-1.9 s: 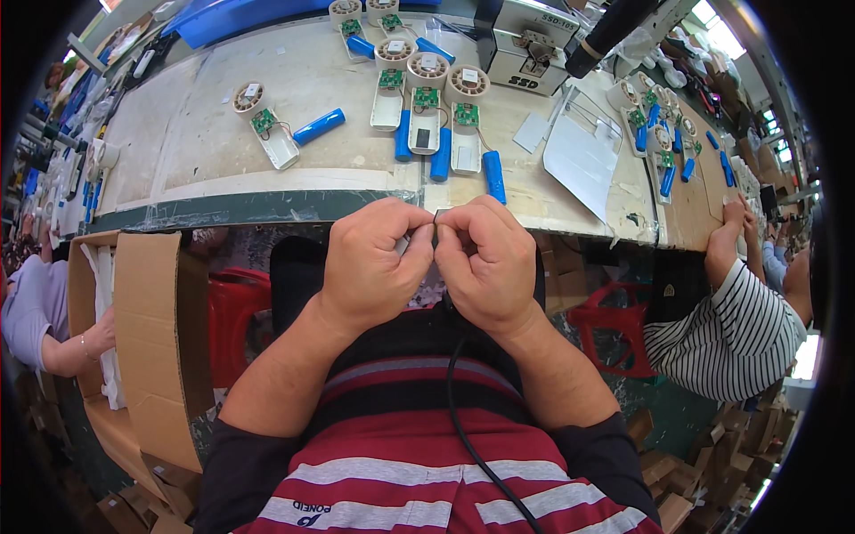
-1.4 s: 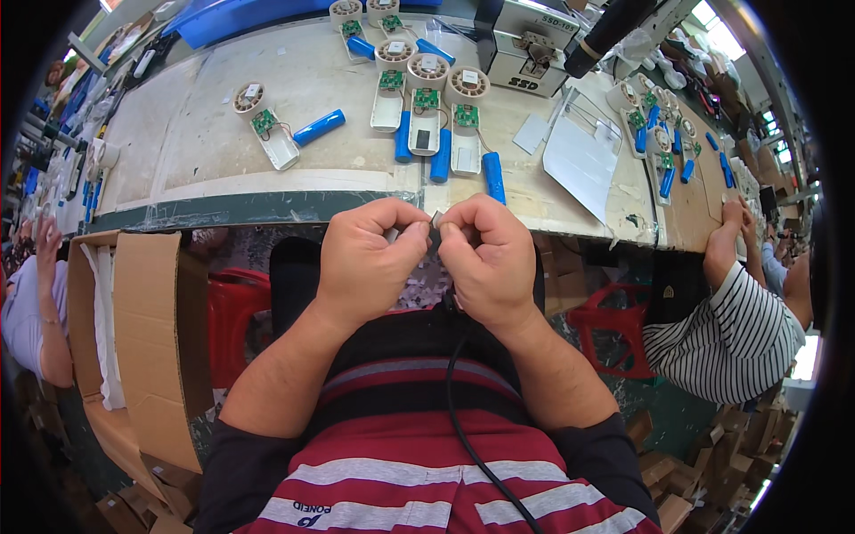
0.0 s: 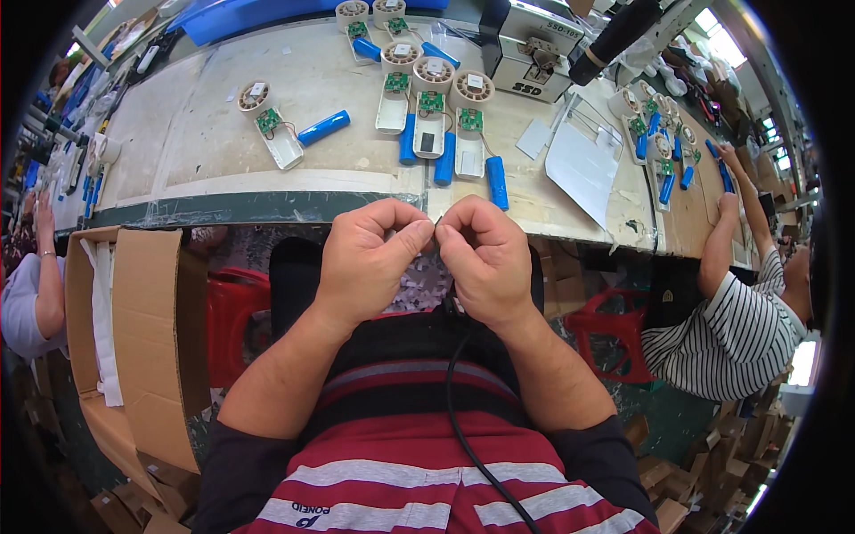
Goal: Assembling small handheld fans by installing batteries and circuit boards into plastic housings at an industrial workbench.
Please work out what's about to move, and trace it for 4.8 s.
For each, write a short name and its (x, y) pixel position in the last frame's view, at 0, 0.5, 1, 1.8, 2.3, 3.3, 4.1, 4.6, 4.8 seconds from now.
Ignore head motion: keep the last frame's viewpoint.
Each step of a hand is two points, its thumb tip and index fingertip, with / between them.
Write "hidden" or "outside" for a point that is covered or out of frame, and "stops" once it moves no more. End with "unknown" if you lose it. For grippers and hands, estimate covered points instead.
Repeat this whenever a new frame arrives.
small dark adhesive foam pad: (437, 224) (433, 227) (396, 204) (370, 214) (359, 199) (297, 190) (270, 139) (281, 148) (289, 154)
left hand: (425, 226)/(429, 231) (417, 218)/(423, 227) (368, 196)/(374, 201) (368, 212)/(373, 220) (319, 212)/(323, 220) (300, 198)/(309, 204) (296, 177)/(276, 146) (298, 179)/(282, 154) (298, 178)/(282, 153)
right hand: (440, 232)/(444, 238) (442, 233)/(445, 239) (461, 243)/(462, 245) (384, 217)/(384, 221) (380, 190)/(380, 199) (326, 194)/(331, 189) (295, 138)/(300, 135) (299, 145)/(303, 144) (302, 143)/(302, 142)

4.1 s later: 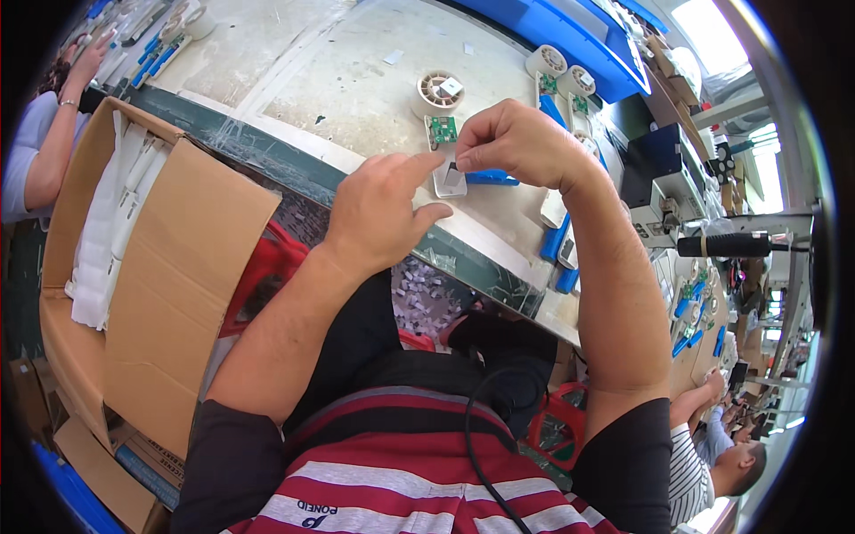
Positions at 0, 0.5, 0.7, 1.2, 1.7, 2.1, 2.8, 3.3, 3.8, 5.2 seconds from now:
small dark adhesive foam pad: (450, 158) (448, 169) stops
small dark adhesive foam pad: hidden hidden hidden hidden hidden hidden hidden (391, 175) (473, 240) (480, 265)
left hand: (441, 206)/(439, 161) (439, 206)/(438, 171) (440, 205)/(438, 170) (438, 202)/(438, 169) (437, 200)/(435, 168) (437, 193)/(434, 161) (437, 191)/(435, 135) (370, 124)/(430, 140) (443, 182)/(516, 201) (474, 280)/(490, 244)
right hand: (465, 167)/(467, 164) (459, 173)/(458, 171) (458, 169)/(455, 166) (456, 167)/(480, 163) (456, 161)/(465, 160) (468, 262)/(476, 262) (455, 163)/(455, 162) (466, 266)/(468, 264) (481, 255)/(481, 241) (492, 265)/(492, 268)

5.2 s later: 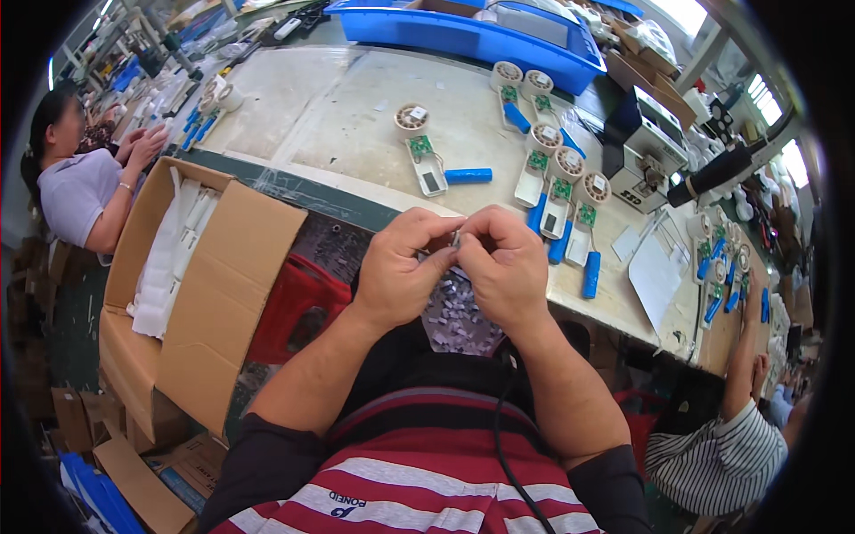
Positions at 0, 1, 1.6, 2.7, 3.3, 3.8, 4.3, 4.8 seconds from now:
white handheld fan housing with green circuit board: (537, 162) (537, 162) (537, 162) (532, 168) (510, 160) (488, 177) (493, 182) (499, 189)
blue cylindrical battery: (536, 214) (536, 214) (536, 214) hidden (541, 197) (531, 198) stops
small dark adhesive foam pad: (456, 240) (482, 246) (531, 188) hidden hidden (496, 212) (499, 220) hidden
left hand: (456, 256)/(460, 222) (483, 253)/(491, 216) (502, 230)/(500, 194) (506, 184)/(506, 184) (509, 175)/(517, 172) (476, 167)/(491, 151) unknown
right hand: (463, 237)/(466, 241) (499, 247)/(502, 245) (538, 182)/(545, 182) (525, 205)/(524, 206) (511, 225)/(507, 219) (506, 234)/(507, 220) (506, 236)/(502, 225) (507, 233)/(505, 229)

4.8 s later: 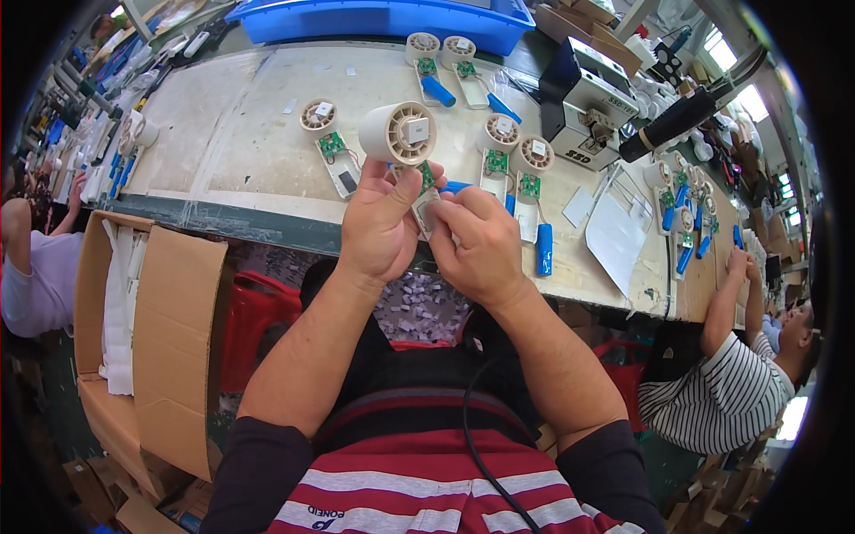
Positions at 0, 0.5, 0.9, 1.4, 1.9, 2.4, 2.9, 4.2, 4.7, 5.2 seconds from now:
white handheld fan housing with green circuit board: (421, 176) (423, 178) (426, 178) (430, 175) (436, 180) (427, 178) (424, 176) (390, 172) (378, 190) (387, 191)
blue cylindrical battery: (458, 188) (462, 189) (453, 190) hidden hidden hidden hidden (427, 195) (431, 233) (435, 251)
small dark adhesive foam pad: hidden hidden hidden hidden hidden hidden hidden (404, 224) (390, 246) (395, 235)
left hand: (409, 170)/(409, 146) (410, 172)/(409, 143) (418, 171)/(416, 141) (423, 169)/(420, 135) (425, 169)/(424, 141) (412, 169)/(415, 139) (405, 168)/(408, 140) (360, 157)/(392, 143) (346, 169)/(394, 153) (364, 177)/(386, 154)
right hand: (439, 223)/(436, 219) (433, 225)/(432, 219) (441, 214)/(437, 201) (439, 221)/(442, 216) (443, 219)/(452, 217) (435, 244)/(442, 235) (428, 238)/(435, 233) (455, 303)/(462, 298) (414, 253)/(417, 226) (440, 270)/(438, 242)

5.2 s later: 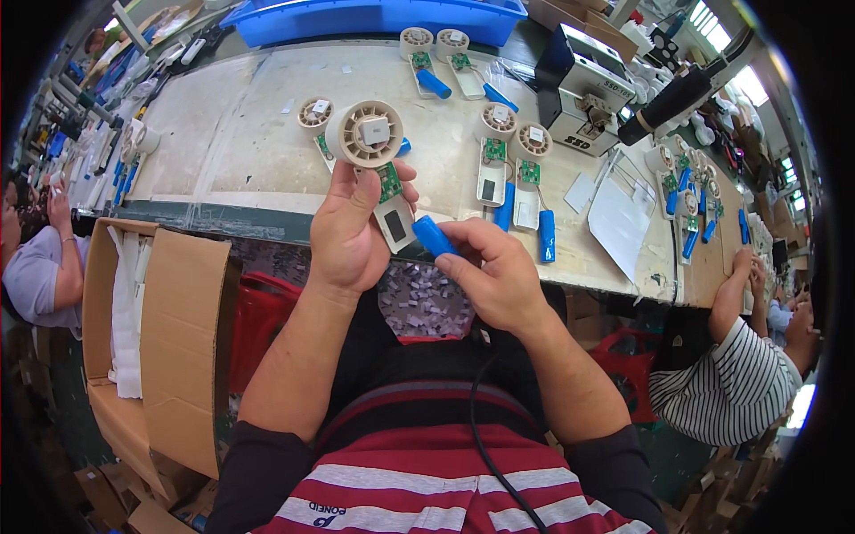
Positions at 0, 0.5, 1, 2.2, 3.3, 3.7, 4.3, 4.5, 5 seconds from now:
white handheld fan housing with green circuit board: (385, 182) (398, 204) (392, 209) (410, 216) (428, 222) (421, 215) (419, 210) (415, 211) (292, 207)
blue cylindrical battery: (434, 239) (419, 257) (425, 248) (442, 254) (446, 261) (442, 255) (437, 250) (434, 251) (320, 251)
left hand: (362, 169)/(383, 145) (376, 180)/(395, 149) (365, 180)/(389, 149) (422, 228)/(423, 175) (418, 207)/(436, 189) (413, 200)/(434, 198) (417, 196)/(433, 200) (412, 198)/(430, 200) (350, 180)/(342, 164)
right hand: (442, 260)/(439, 232) (432, 275)/(417, 227) (434, 255)/(420, 213) (445, 275)/(454, 248) (455, 268)/(456, 253) (451, 260)/(451, 248) (447, 253)/(444, 245) (442, 258)/(441, 248) (424, 260)/(424, 240)

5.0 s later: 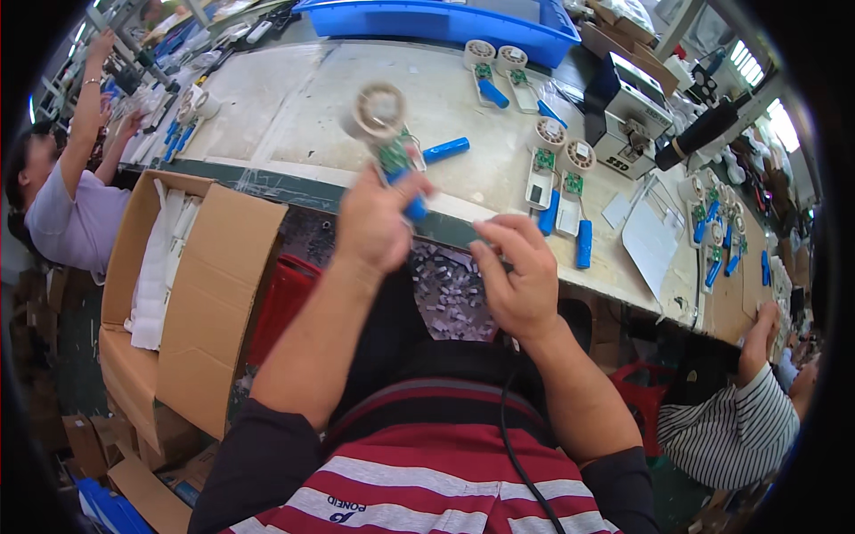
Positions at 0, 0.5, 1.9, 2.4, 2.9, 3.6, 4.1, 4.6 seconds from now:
white handheld fan housing with green circuit board: (397, 130) (397, 130) (407, 141) (422, 151) (424, 155) (433, 157) stops
white handheld fan housing with green circuit board: (393, 154) (246, 119) stops
blue cylindrical battery: (445, 150) (445, 150) (437, 190) (431, 199) (439, 194) (450, 196) (444, 192) (442, 193)
blue cylindrical battery: (409, 196) (244, 145) (235, 134) stops
left hand: (416, 165)/(410, 150) (258, 126)/(256, 122) (420, 125)/(426, 129) (404, 135)/(439, 141) (405, 142)/(439, 142) (447, 173)/(450, 145) (439, 163)/(445, 149) (442, 165)/(450, 156)
right hand: (475, 247)/(477, 228) (463, 156)/(453, 140) (450, 213)/(445, 191) (445, 221)/(425, 178) (449, 214)/(445, 176) (451, 208)/(459, 198) (459, 212)/(462, 201) (455, 211)/(458, 206)

